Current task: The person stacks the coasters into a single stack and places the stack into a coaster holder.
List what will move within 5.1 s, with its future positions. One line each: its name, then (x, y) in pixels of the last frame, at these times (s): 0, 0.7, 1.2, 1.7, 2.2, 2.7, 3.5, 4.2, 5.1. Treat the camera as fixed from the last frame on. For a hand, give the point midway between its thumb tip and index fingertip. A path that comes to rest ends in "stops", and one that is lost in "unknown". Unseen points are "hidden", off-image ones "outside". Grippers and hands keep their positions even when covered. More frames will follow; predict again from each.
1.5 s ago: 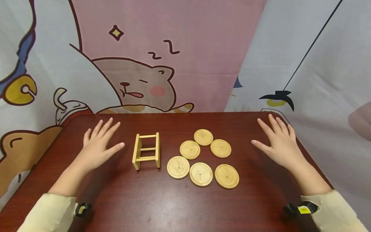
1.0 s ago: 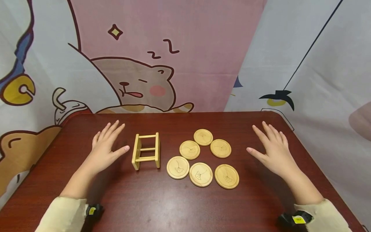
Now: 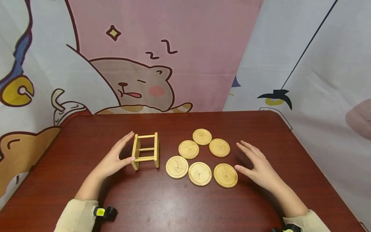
round wooden coaster: (225, 175) (225, 175) (225, 175) (226, 175) (226, 175) (226, 174) (215, 171) (206, 172) (201, 172)
right hand: (240, 156) (235, 172) (231, 176) (230, 177) (230, 177) (230, 176) (219, 173) (210, 174) (205, 175)

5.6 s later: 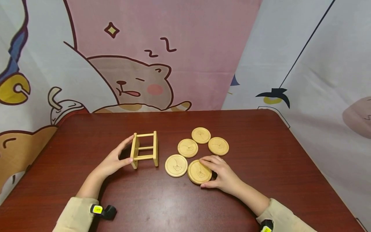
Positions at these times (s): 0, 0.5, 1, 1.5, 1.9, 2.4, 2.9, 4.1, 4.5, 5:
round wooden coaster: (176, 166) (176, 166) (176, 166) (176, 166) (176, 166) (176, 166) (176, 166) (175, 163) (177, 160) (183, 160)
right hand: (204, 174) (203, 174) (201, 169) (190, 167) (183, 165) (179, 166) (177, 167) (177, 165) (178, 162) (183, 162)

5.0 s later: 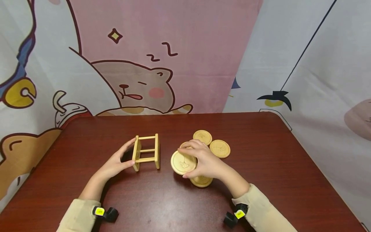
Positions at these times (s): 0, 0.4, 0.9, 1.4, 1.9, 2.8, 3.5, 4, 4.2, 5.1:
round wooden coaster: (184, 162) (191, 164) (199, 167) (203, 171) stops
right hand: (184, 164) (191, 167) (199, 170) (204, 174) (203, 175) (203, 176) (211, 163) (221, 152) (223, 151) (224, 149)

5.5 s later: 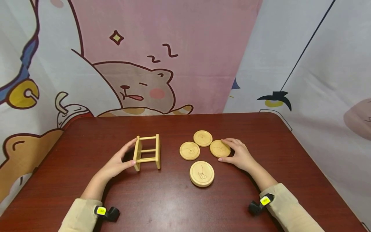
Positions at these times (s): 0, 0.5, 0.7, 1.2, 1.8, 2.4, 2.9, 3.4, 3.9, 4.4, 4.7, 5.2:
round wooden coaster: (220, 149) (221, 149) (220, 149) (220, 149) (220, 148) (215, 153) (210, 160) (207, 165) (205, 169) (204, 172) stops
right hand: (224, 149) (224, 150) (224, 150) (224, 150) (225, 151) (219, 156) (215, 161) (212, 168) (210, 172) (208, 175) stops

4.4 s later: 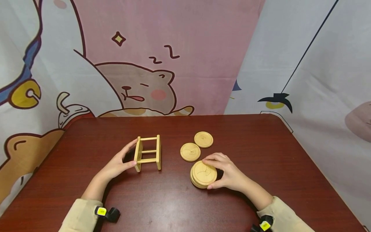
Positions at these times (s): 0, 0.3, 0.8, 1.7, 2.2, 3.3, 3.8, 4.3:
right hand: (209, 176) (208, 176) (208, 177) (213, 164) (216, 150) (202, 148) (197, 151) (195, 152)

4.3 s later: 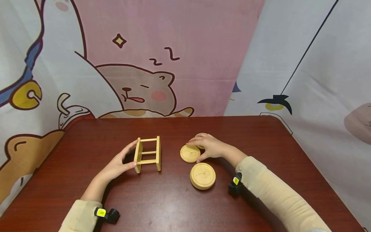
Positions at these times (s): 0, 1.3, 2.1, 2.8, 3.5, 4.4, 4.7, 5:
round wooden coaster: (190, 153) (191, 151) (192, 145) (198, 145) (201, 151) (205, 162) (205, 166) (205, 169)
right hand: (195, 154) (196, 153) (197, 146) (203, 147) (206, 153) (211, 165) (211, 169) (211, 172)

